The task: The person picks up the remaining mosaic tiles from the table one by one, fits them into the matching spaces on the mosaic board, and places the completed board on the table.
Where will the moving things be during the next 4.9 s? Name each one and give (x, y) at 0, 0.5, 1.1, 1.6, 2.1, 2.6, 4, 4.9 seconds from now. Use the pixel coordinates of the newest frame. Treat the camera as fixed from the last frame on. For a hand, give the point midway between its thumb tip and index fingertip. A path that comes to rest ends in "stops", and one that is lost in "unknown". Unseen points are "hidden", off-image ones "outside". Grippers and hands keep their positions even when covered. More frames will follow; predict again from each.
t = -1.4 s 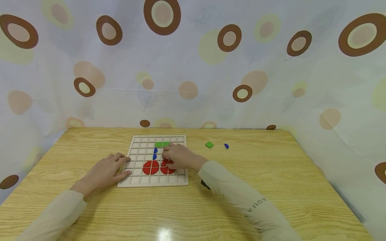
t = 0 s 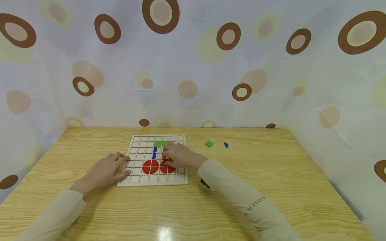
right hand: (170, 161) (170, 161) (173, 158) (182, 156) (196, 153) (210, 149) (228, 144) (228, 144)

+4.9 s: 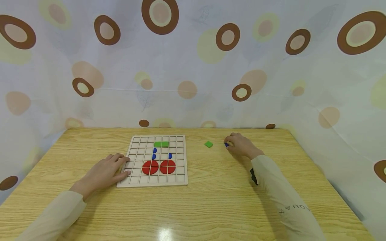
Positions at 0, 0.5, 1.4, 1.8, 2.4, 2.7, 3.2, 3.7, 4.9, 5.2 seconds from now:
blue semicircle tile: (227, 145) (227, 144) (215, 143) (204, 146) (189, 149) (181, 149) (174, 148) (172, 148) stops
right hand: (228, 145) (228, 145) (217, 143) (207, 146) (192, 149) (184, 149) (177, 148) stops

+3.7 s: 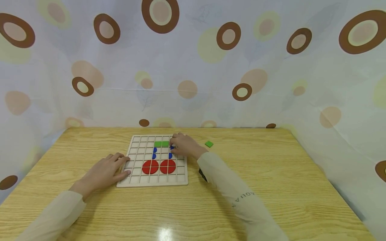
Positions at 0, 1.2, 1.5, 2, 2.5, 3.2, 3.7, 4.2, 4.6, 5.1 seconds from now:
right hand: (175, 148) (176, 148) (176, 148) (176, 147) (180, 146) (196, 145) (206, 144) (211, 144) stops

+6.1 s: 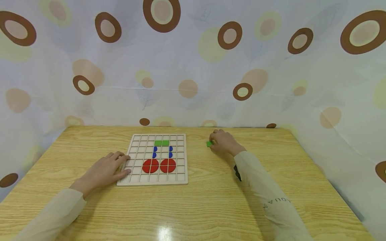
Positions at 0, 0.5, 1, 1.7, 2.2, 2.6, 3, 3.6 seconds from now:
green square tile: (209, 144) (207, 142) (197, 142) (182, 144) (176, 143) (174, 142) stops
right hand: (213, 144) (211, 143) (202, 143) (188, 144) (182, 143) stops

